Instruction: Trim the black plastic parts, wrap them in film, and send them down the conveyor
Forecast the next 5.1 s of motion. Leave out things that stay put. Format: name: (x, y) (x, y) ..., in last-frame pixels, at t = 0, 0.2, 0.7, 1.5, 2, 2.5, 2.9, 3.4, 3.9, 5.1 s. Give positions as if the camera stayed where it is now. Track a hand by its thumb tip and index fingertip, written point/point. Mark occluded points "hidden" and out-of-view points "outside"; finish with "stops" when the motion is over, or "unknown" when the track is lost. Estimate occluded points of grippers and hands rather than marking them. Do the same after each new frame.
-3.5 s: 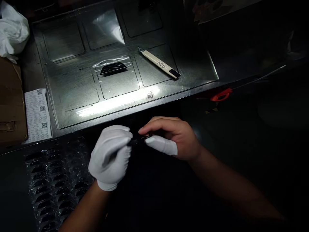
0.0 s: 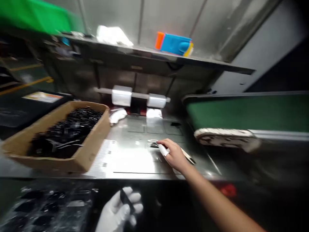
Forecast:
beige trimming knife marked A05: (187, 157) (182, 150) (189, 175) (177, 200) (175, 200) (172, 202) (170, 205) (169, 208) (168, 208) (170, 191)
glossy black plastic part: hidden (149, 199) (167, 187) (173, 196) (174, 197) (176, 199) (173, 201) (174, 199) (174, 199) (175, 203)
right hand: (165, 149)/(157, 144) (182, 153)/(175, 146) (185, 176)/(175, 170) outside/(172, 203) outside/(173, 204) outside/(174, 205) (175, 227)/(171, 204) (175, 226)/(173, 207) (174, 220)/(172, 205) (187, 195)/(176, 188)

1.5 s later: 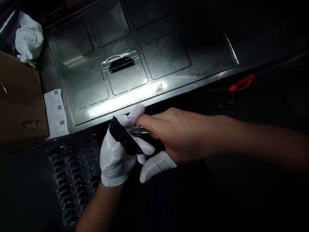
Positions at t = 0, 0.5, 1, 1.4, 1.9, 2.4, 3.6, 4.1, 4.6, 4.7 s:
beige trimming knife marked A05: (145, 131) (143, 130) (144, 131) (145, 133) (144, 134) (145, 134) (146, 118) (149, 120) (153, 119) (151, 123)
glossy black plastic part: (125, 137) (124, 138) (128, 140) (130, 139) (129, 138) (130, 137) (140, 136) (142, 136) (145, 139) (145, 140)
left hand: (119, 141)/(130, 116) (113, 139)/(131, 120) (115, 141)/(138, 120) (120, 137)/(137, 120) (120, 136)/(138, 120) (118, 135)/(139, 119) (141, 132)/(149, 125) (143, 130)/(151, 125) (143, 132)/(154, 130) (140, 131)/(153, 128)
right hand: (148, 164)/(134, 138) (142, 164)/(139, 137) (144, 160)/(145, 134) (147, 151)/(145, 132) (147, 150)/(147, 134) (148, 144)/(147, 132) (162, 119)/(148, 115) (165, 120)/(150, 116) (164, 120)/(154, 119) (168, 121)/(152, 120)

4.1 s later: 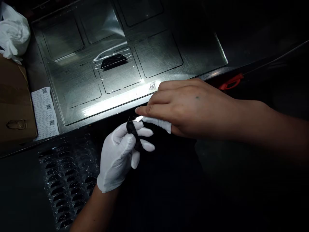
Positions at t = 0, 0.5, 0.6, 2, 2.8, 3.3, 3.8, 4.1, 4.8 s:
beige trimming knife marked A05: (142, 119) (145, 117) (143, 121) (141, 126) (175, 44) (184, 42) stops
glossy black plastic part: (134, 134) (137, 137) (137, 138) (115, 127) (120, 123) (154, 113) hidden hidden hidden
red air blow gun: (232, 82) (232, 82) (232, 82) (232, 82) (232, 82) (210, 104) (193, 120) (186, 127) (185, 124)
left hand: (135, 128)/(143, 123) (135, 130)/(147, 128) (132, 129)/(146, 126) (111, 127)/(113, 118) (112, 122)/(116, 114) (161, 113)/(159, 111) (142, 111)/(143, 111) (144, 111)/(145, 112) (152, 118)/(151, 119)
right hand: (158, 118)/(143, 114) (156, 117)/(147, 117) (159, 118)/(144, 118) (157, 123)/(145, 122) (183, 49)/(168, 29) unknown

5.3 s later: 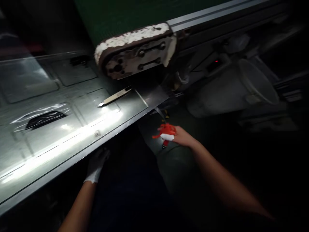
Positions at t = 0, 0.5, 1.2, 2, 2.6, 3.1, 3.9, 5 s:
beige trimming knife marked A05: (115, 97) (115, 97) (115, 97) (114, 101) (84, 99) (73, 100) (103, 96) (104, 95)
glossy black plastic part: hidden (92, 174) (28, 135) (31, 107) stops
glossy black plastic part: (46, 119) (46, 119) (46, 119) (46, 119) (46, 119) (46, 119) (46, 124) outside
red air blow gun: (167, 131) (158, 113) stops
left hand: (109, 149)/(107, 148) (93, 176)/(94, 161) (25, 186)/(34, 159) outside outside (15, 122)/(19, 117) (28, 128)/(39, 129) outside
right hand: (161, 135)/(158, 129) (134, 139)/(132, 135) (55, 139)/(50, 139) (83, 105)/(80, 104) (89, 99)/(65, 99) (61, 93)/(51, 100) (118, 106)/(102, 90) (74, 223)/(74, 217)

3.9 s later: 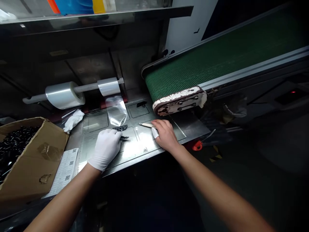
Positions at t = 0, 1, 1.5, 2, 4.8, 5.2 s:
glossy black plastic part: (120, 128) (120, 128) (120, 128) (123, 128) hidden (125, 141)
glossy black plastic part: (123, 137) outside hidden hidden hidden hidden
glossy black plastic part: hidden hidden hidden hidden outside (134, 158)
clear plastic film strip: (117, 111) (117, 111) (117, 111) (118, 112) hidden (121, 122)
left hand: (118, 138)/(121, 139) outside outside (122, 134)/(124, 131) unknown
right hand: (161, 134)/(153, 123) (115, 222)/(114, 218) (131, 202)/(129, 201) (144, 177)/(144, 172) outside (148, 160)/(142, 148)

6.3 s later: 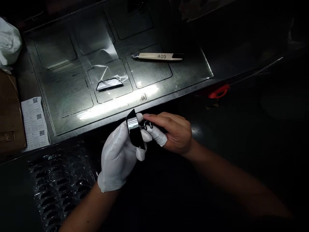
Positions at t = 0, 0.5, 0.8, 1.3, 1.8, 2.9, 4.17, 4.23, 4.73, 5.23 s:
glossy black plastic part: (135, 130) (132, 133) (129, 143) (126, 147) (128, 148) (130, 144) (130, 133) (132, 135) (110, 143) (84, 152)
black plastic sprue: (147, 125) (142, 128) (139, 135) (135, 140) (139, 142) hidden (142, 135) (143, 136) hidden hidden
left hand: (124, 123)/(142, 119) (121, 125)/(137, 117) (119, 142)/(131, 123) (115, 147)/(130, 129) (117, 145)/(134, 127) (122, 146)/(139, 131) (142, 144)/(138, 129) (141, 146)/(141, 132) unknown
right hand: (148, 129)/(142, 118) (144, 133)/(137, 123) (144, 142)/(133, 128) (138, 139)/(132, 138) (142, 143)/(140, 142) (147, 146)/(136, 145) (144, 143)/(137, 139) (147, 141)/(137, 138) outside (99, 75)/(90, 74)

